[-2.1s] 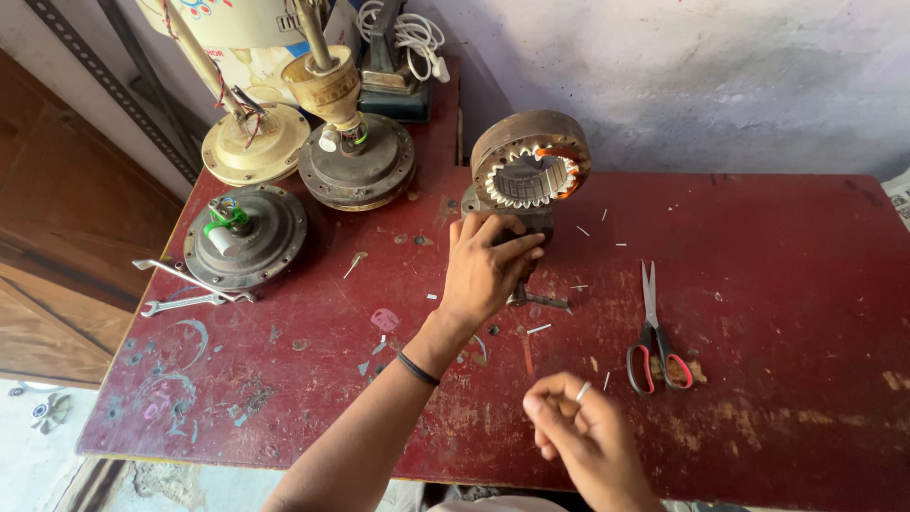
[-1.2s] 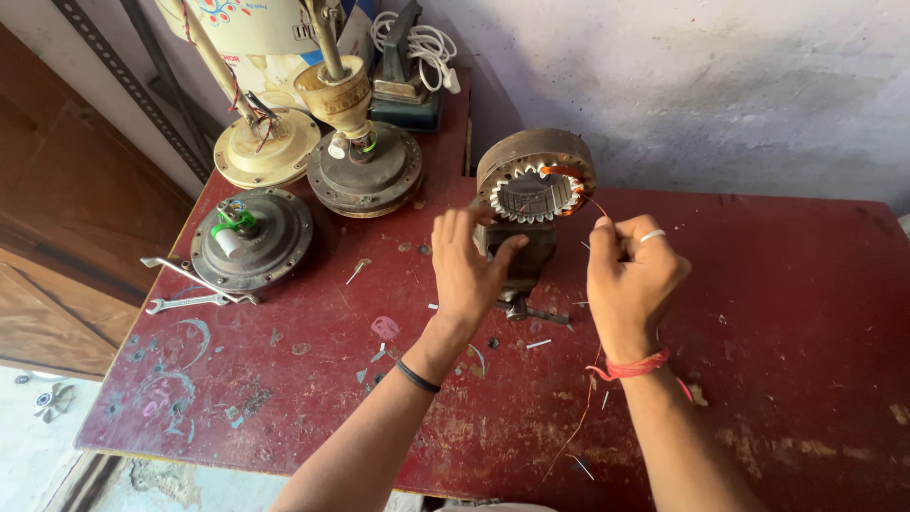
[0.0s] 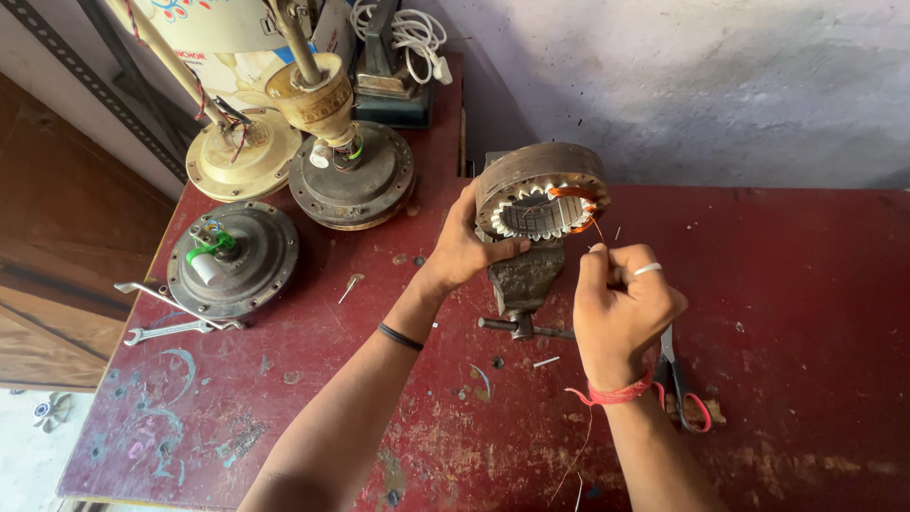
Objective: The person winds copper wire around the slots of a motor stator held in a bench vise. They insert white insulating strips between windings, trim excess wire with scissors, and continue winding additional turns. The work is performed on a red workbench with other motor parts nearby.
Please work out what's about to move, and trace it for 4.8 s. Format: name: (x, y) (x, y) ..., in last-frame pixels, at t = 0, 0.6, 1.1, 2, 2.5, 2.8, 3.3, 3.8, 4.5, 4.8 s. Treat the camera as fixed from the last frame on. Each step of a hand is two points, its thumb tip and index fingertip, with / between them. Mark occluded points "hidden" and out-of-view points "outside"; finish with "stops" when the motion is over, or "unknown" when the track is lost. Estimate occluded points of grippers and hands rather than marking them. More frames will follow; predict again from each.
thin copper wire: (599, 235) (567, 237) (566, 234) (567, 235) (517, 243) (526, 242) (532, 248) (561, 239) stops
left hand: (528, 249)/(514, 178) (532, 253)/(534, 189) (486, 216)/(520, 191) (509, 247)/(525, 200) (501, 251)/(521, 211) (508, 254)/(529, 203) (529, 251)/(534, 200) (527, 250)/(526, 182) stops
right hand: (602, 244)/(603, 274) (559, 241)/(560, 255) (562, 238)/(562, 255) (562, 241)/(564, 255) (520, 251)/(527, 240) (528, 246)/(532, 245) (528, 259)/(530, 247) (560, 243)/(559, 250) stops

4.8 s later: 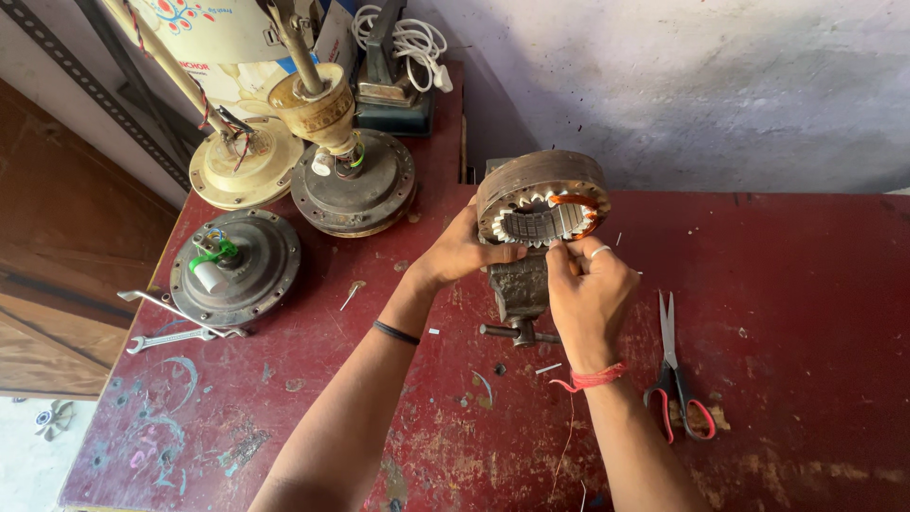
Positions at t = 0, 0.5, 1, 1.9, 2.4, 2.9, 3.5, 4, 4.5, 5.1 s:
thin copper wire: (560, 243) (556, 248) (554, 247) (553, 282) (552, 300) (548, 307) (557, 316) hidden hidden hidden
left hand: (524, 256)/(521, 190) (531, 259)/(522, 182) (531, 258)/(525, 186) (498, 262)/(454, 247) (553, 331)/(561, 349) (560, 340)/(544, 333) (568, 370)/(571, 379) (512, 281)/(441, 233) (528, 257)/(511, 189) (516, 256)/(514, 192)
right hand: (557, 243)/(560, 251) (555, 251)/(558, 270) (552, 251)/(552, 259) (552, 249)/(551, 197) (541, 252)/(542, 207) (542, 251)/(547, 206) (537, 257)/(540, 212) (536, 252)/(540, 207) (546, 255)/(546, 206) (545, 255)/(545, 210)

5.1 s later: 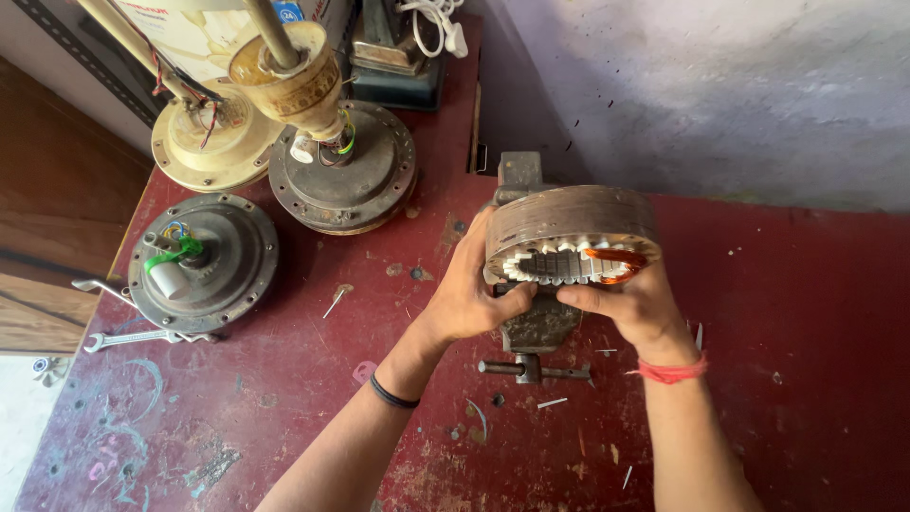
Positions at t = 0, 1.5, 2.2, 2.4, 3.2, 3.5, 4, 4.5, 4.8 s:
thin copper wire: hidden (570, 326) (570, 326) (570, 326) (571, 311) (572, 306) (575, 301) hidden hidden
left hand: (528, 291)/(533, 216) (536, 300)/(530, 218) (533, 302)/(533, 215) (534, 300)/(536, 220) (540, 305)/(539, 244) (542, 306)/(542, 246) (536, 303)/(533, 206) (535, 302)/(539, 232) (529, 298)/(537, 229)
right hand: (563, 295)/(568, 238) (571, 230)/(571, 234) (549, 224)/(552, 231) (585, 197)/(569, 200) (563, 304)/(571, 302) (568, 300)/(576, 301) (564, 301)/(602, 282) (560, 297)/(579, 231) (559, 295)/(581, 232)

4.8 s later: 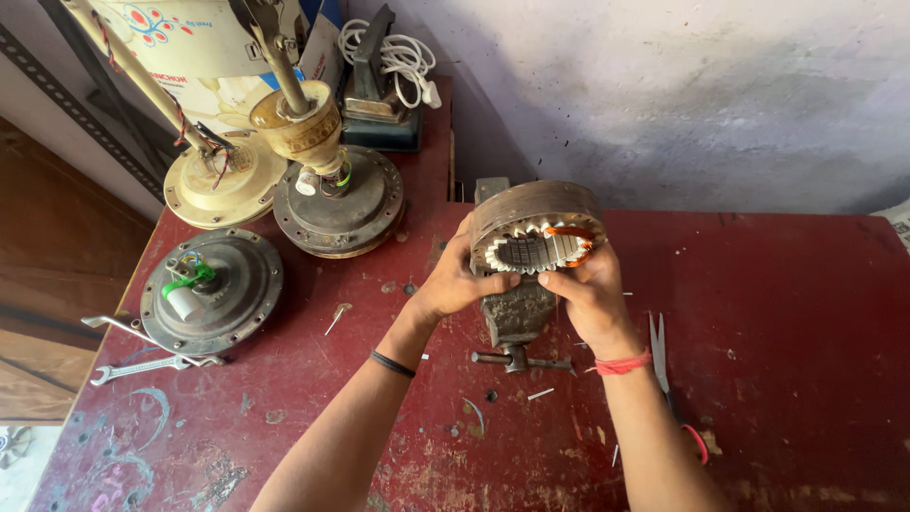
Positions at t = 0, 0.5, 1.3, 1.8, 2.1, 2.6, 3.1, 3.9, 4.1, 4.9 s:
wooden drawer: (452, 165) (452, 165) (452, 165) (452, 165) (452, 165) (452, 165) (452, 165) (455, 169) (456, 176) (485, 183)
left hand: (517, 283)/(518, 226) (511, 278)/(514, 236) (513, 278)/(517, 238) (514, 280)/(516, 234) (512, 281)/(513, 231) (516, 284)/(518, 237) (461, 215)/(453, 221) (459, 219)/(452, 227) (459, 220)/(452, 228) (463, 227)/(456, 232)
right hand: (542, 278)/(555, 224) (539, 276)/(565, 228) (552, 336)/(552, 338) (550, 276)/(586, 192) (539, 275)/(546, 215) (544, 279)/(559, 220) (602, 191)/(592, 181) (453, 186)/(451, 182) (450, 197)/(457, 191) (498, 166)/(506, 154)

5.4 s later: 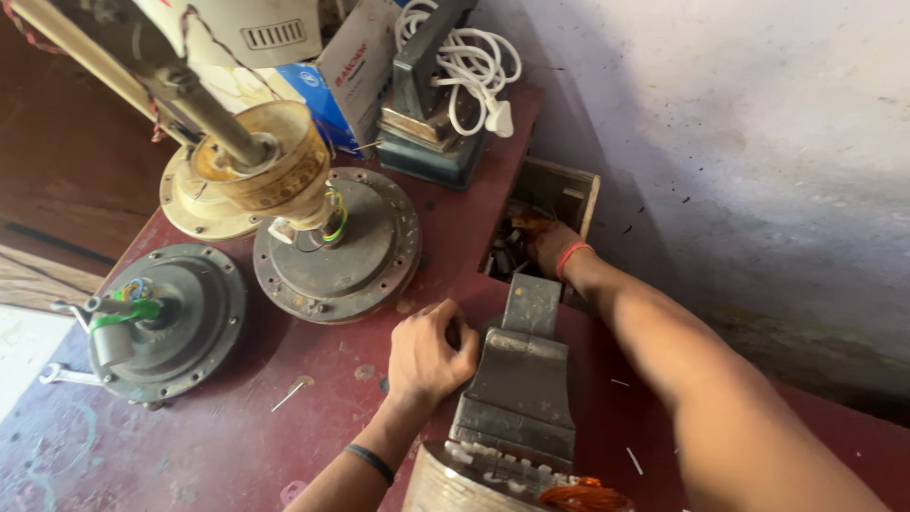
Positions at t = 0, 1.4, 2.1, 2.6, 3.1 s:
wooden drawer: (547, 220) (558, 239) (568, 230) stops
right hand: (545, 259)/(543, 255) (592, 262)/(594, 262) (588, 220)/(589, 206) (559, 250)/(563, 244) (629, 238)/(633, 249)

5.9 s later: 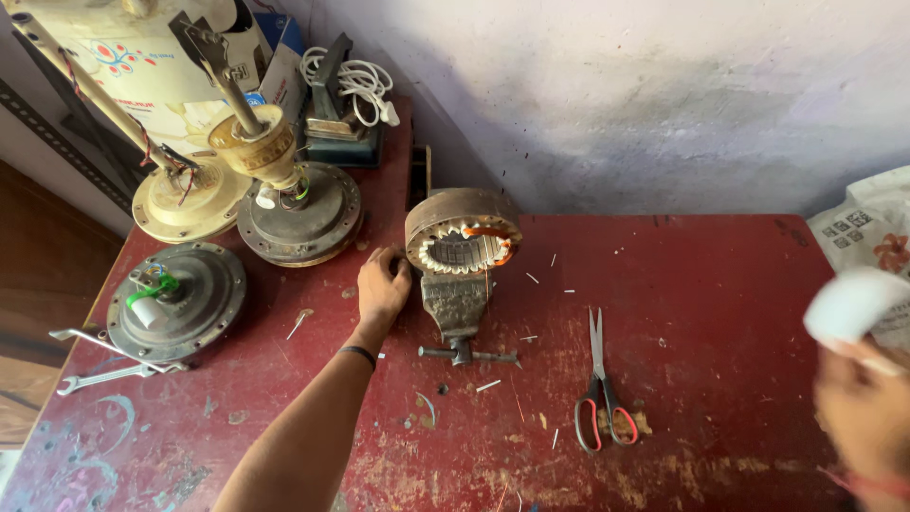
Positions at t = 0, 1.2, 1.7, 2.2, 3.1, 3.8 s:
white insulating sheet: (857, 303) hidden hidden hidden (539, 300) (539, 300)
left hand: (404, 263)/(403, 257) (409, 259)/(407, 253) (408, 261)/(403, 249) (409, 261)/(407, 254) (466, 277)/(438, 199) (463, 275)/(454, 213)

